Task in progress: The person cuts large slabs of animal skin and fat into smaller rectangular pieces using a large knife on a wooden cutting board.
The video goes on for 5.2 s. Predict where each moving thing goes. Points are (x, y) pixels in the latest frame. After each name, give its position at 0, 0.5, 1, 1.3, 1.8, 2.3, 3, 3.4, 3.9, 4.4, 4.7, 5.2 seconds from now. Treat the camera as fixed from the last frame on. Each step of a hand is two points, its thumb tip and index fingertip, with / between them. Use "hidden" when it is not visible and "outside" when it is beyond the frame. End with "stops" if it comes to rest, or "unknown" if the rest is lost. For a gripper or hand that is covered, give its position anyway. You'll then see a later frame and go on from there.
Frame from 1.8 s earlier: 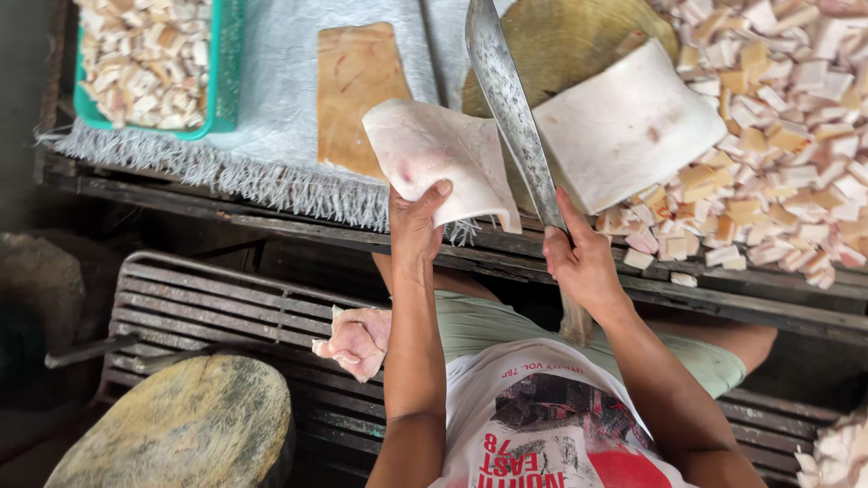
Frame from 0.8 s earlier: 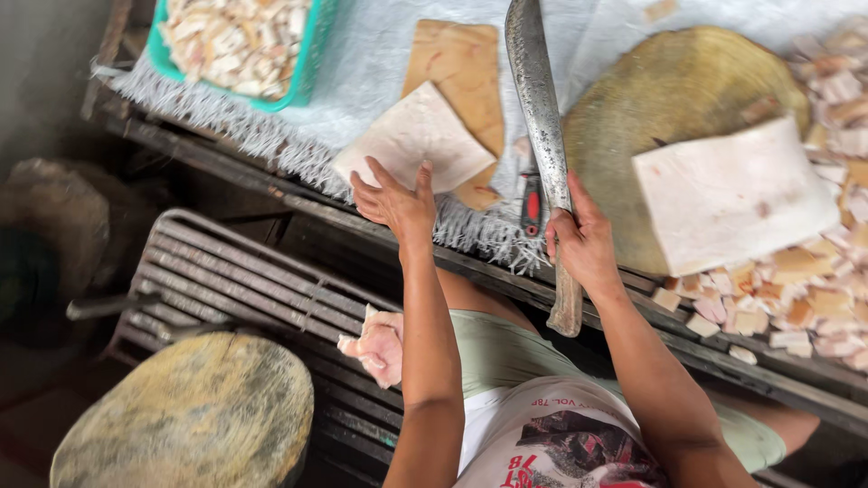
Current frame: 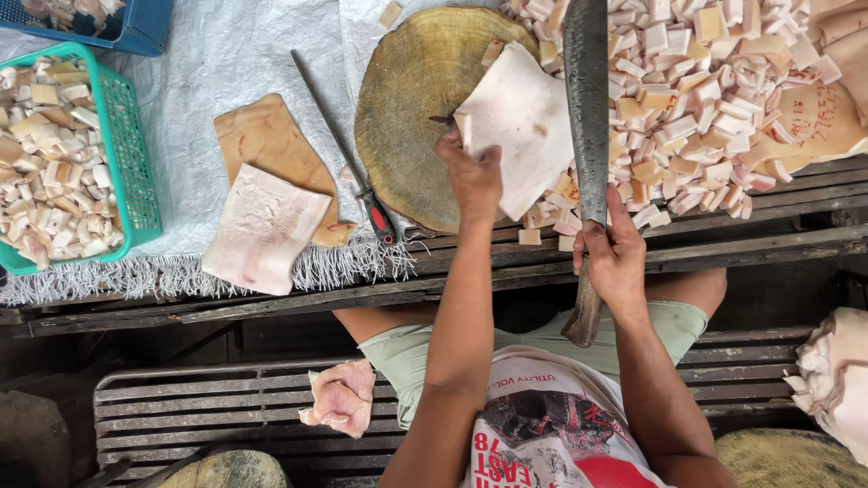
large machete knife: (591, 169) (558, 201) (573, 186) (540, 206) (534, 205) (665, 166) (579, 178) (577, 172) (512, 119) (504, 135) (557, 167) (539, 198)
pale skin slab with brown spot: (518, 129) (468, 179) (458, 183) (460, 177) (447, 208) (455, 204) (468, 194) (455, 204) (455, 204) (441, 200) (464, 185) (468, 177)
ragged skin strip: hidden hidden hidden hidden hidden hidden (514, 165) (526, 173) (457, 92) (417, 104) stops
left hand: (497, 148)/(460, 135) (445, 213)/(418, 182) (434, 214)/(402, 184) (437, 214)/(402, 181) (433, 241)/(403, 205) (436, 246)/(406, 208) (444, 210)/(397, 162) (516, 139)/(480, 116) (444, 85)/(426, 89) (412, 202)/(368, 204) (454, 203)/(433, 200) (454, 195)/(434, 192)
right hand: (589, 226)/(608, 180) (587, 277)/(592, 235) (615, 286)/(630, 249) (595, 290)/(593, 249) (574, 282)/(570, 245) (623, 272)/(656, 253) (596, 250)/(607, 210) (592, 249)/(603, 205) (538, 192)/(540, 141) (524, 195)/(530, 149) (579, 245)/(589, 204) (585, 282)/(587, 241)

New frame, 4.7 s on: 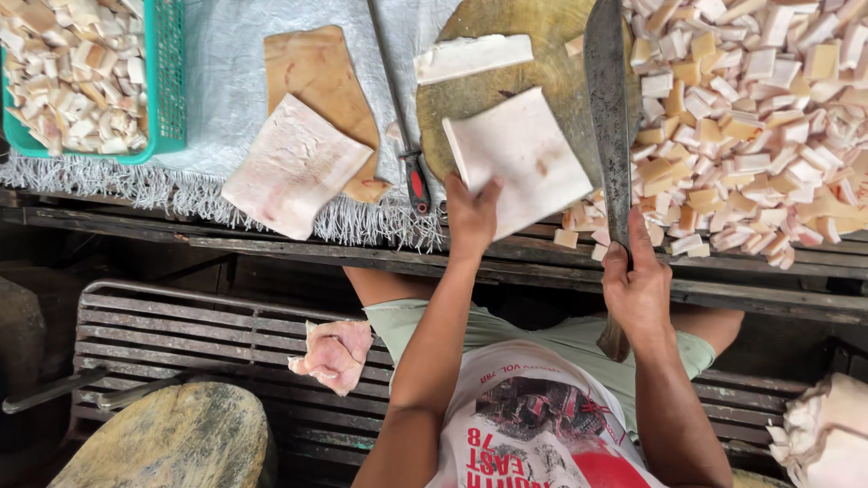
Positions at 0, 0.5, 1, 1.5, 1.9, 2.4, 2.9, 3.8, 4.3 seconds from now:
large machete knife: (614, 163) (587, 191) (583, 204) (564, 194) (695, 167) (618, 192) (624, 171) (597, 178) (673, 193)
pale skin slab with brown spot: (517, 160) (520, 153) (523, 161) (511, 182) (512, 184) (500, 169) (482, 167) (490, 173) (544, 152)
pale skin strip: hidden hidden hidden hidden hidden (582, 164) (576, 182) (490, 60) (490, 60)
left hand: (495, 178)/(474, 170) (496, 170)/(475, 162) (495, 182)/(476, 171) (493, 204)/(472, 190) (492, 206)/(472, 192) (488, 181)/(456, 152) (582, 150)/(559, 112) (483, 186)/(442, 168) (529, 147)/(525, 127)
right hand: (616, 248)/(637, 208) (612, 286)/(627, 245) (616, 308)/(623, 265) (590, 283)/(596, 244) (641, 275)/(644, 266) (618, 272)/(636, 231) (617, 245)/(637, 202) (596, 241)/(612, 203) (656, 278)/(683, 235)

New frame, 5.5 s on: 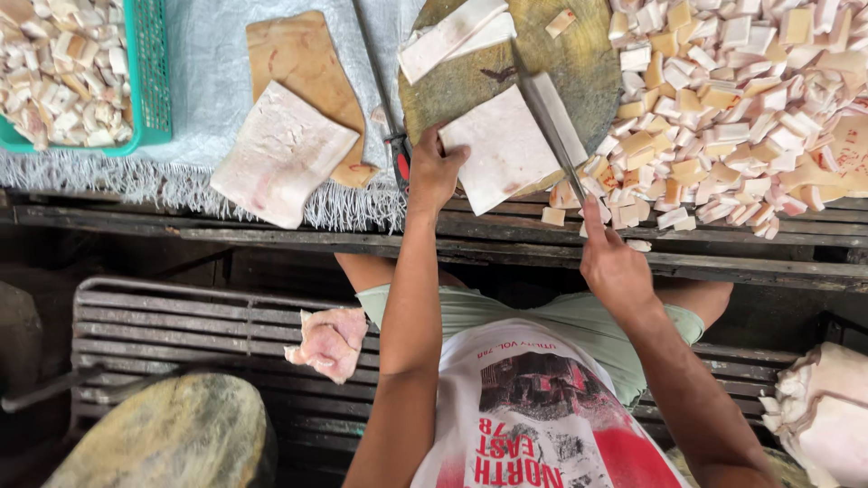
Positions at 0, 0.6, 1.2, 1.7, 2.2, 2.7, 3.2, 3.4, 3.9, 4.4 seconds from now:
large machete knife: (560, 152) (532, 162) (530, 168) (540, 155) (554, 142) (532, 183) (579, 144) (663, 132) (590, 162) (636, 166)
pale skin slab with brown spot: (499, 148) (489, 155) (483, 168) (493, 157) (492, 157) (484, 185) (490, 165) (490, 165) hidden hidden
wide pale skin strip: (560, 119) (560, 119) (560, 119) (560, 119) (560, 119) (560, 119) (560, 119) (560, 119) (560, 119) (592, 124)
pale skin strip: hidden hidden (518, 137) (518, 137) (518, 137) (518, 137) (518, 137) (518, 137) (518, 137) (574, 139)
left hand: (463, 153)/(450, 130) (464, 157)/(448, 136) (462, 158)/(441, 127) (472, 157)/(448, 131) (466, 153)/(444, 129) (461, 159)/(444, 139) (456, 164)/(430, 148) (443, 174)/(420, 160) (493, 179)/(516, 108) (504, 187)/(599, 113)
right hand: (601, 242)/(600, 200) (567, 247)/(567, 203) (572, 256)/(569, 214) (571, 250)/(577, 207) (586, 253)/(596, 210) (569, 271)/(568, 226) (600, 256)/(621, 222) (573, 257)/(576, 238) (594, 245)/(611, 205) (627, 234)/(653, 196)

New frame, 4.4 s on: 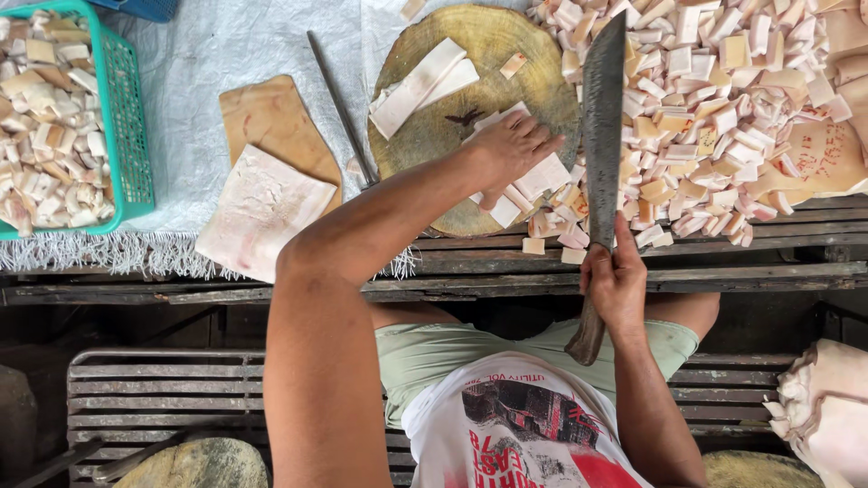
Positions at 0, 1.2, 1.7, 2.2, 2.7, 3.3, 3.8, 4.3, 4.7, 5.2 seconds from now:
large machete knife: (601, 183) (496, 82) (519, 107) (541, 185) (540, 183) (535, 196) (527, 197) (520, 199) (509, 204) (520, 227)
wide pale skin strip: (545, 160) (411, 72) (415, 102) stops
pale skin strip: (529, 176) (398, 41) (413, 119) (413, 119) (413, 119) (413, 119) (413, 119) (413, 119) (413, 119) (436, 134)
pale skin strip: (499, 207) (499, 207) (458, 177) (501, 201) (510, 198) (501, 205) (499, 203) (493, 205) (493, 204) hidden
left hand: (478, 212)/(561, 136) (425, 125)/(426, 62) (464, 209)/(441, 178) (482, 226)/(480, 189) (478, 228)/(476, 211) (484, 225)/(480, 212) (487, 222)/(482, 211) (489, 221)/(485, 209) (493, 223)/(481, 214) (418, 151)/(410, 133)
right hand: (600, 249)/(620, 211) (490, 144)/(511, 100) (517, 173)/(537, 123) (572, 269)/(577, 229) (578, 285)/(578, 241) (579, 293)/(579, 244) (575, 293)/(572, 244) (568, 292)/(564, 247) (558, 299)/(554, 257) (573, 310)/(570, 270)

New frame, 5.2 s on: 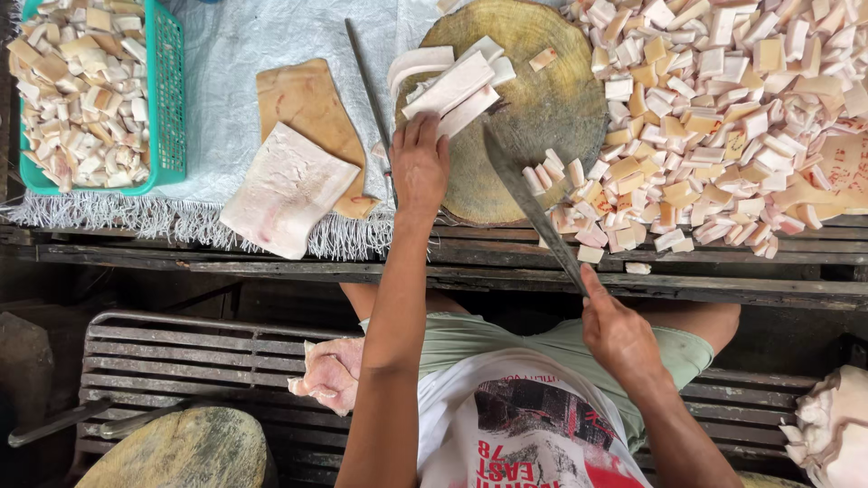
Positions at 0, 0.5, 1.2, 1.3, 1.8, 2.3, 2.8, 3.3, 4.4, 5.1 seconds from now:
large machete knife: (540, 220) (619, 178) (632, 156) (576, 179) (555, 180) (538, 187) (533, 194) (543, 224) (599, 189) (619, 167)
wide pale skin strip: (449, 87) (449, 87) (449, 87) (449, 87) (449, 87) (449, 87) (449, 87) (460, 87) (528, 185) (522, 197)
pale skin strip: (462, 114) (469, 113) (547, 184) (549, 183) (538, 179) (520, 186) (521, 187) hidden hidden hidden
left hand: (443, 136)/(436, 118) (462, 142)/(439, 105) (516, 207)/(518, 176) (515, 209)/(516, 181) (518, 204)/(514, 180) (503, 209)/(498, 188) (507, 212)/(499, 194) (445, 136)/(436, 119) (507, 212)/(504, 174) (493, 220)/(494, 185)
right hand: (588, 306)/(588, 266) (633, 264)/(647, 225) (629, 271)/(658, 240) (604, 279)/(612, 235) (597, 287)/(599, 237) (586, 289)/(582, 244) (578, 302)/(576, 251) (592, 301)/(590, 260) (618, 277)/(632, 238) (636, 279)/(657, 240)

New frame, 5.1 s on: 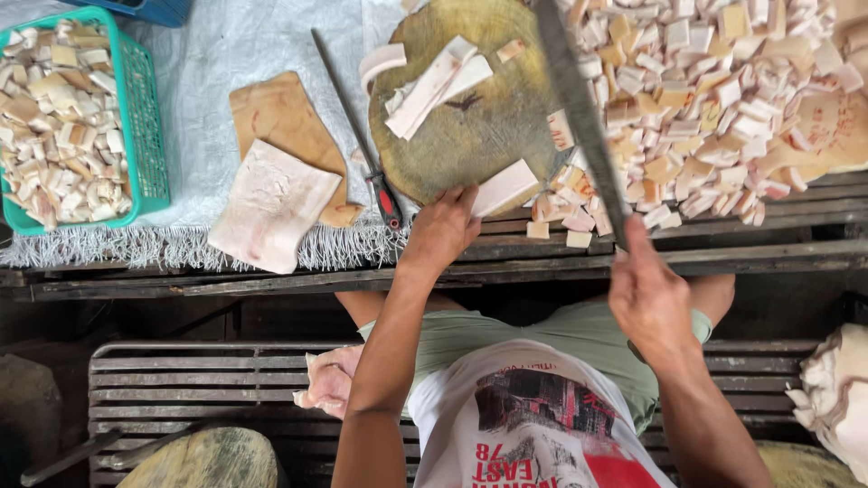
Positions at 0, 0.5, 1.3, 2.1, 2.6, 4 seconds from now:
large machete knife: (594, 149) (591, 147) (531, 173) (598, 133) (551, 176) (541, 167)
wide pale skin strip: (499, 190) (499, 189) (505, 174) (502, 175) (507, 174) hidden
narrow skin strip: (434, 98) (434, 98) (434, 98) (434, 98) (439, 95) (506, 176)
left hand: (476, 214)/(473, 179) (484, 211)/(479, 187) (496, 197)/(487, 182) (502, 195)/(482, 176) (429, 134)/(406, 97) (471, 206)/(466, 184)
right hand: (623, 261)/(639, 220) (621, 267)/(637, 224) (579, 273)/(574, 226) (609, 271)/(641, 234) (594, 280)/(605, 234) (587, 272)/(584, 225)

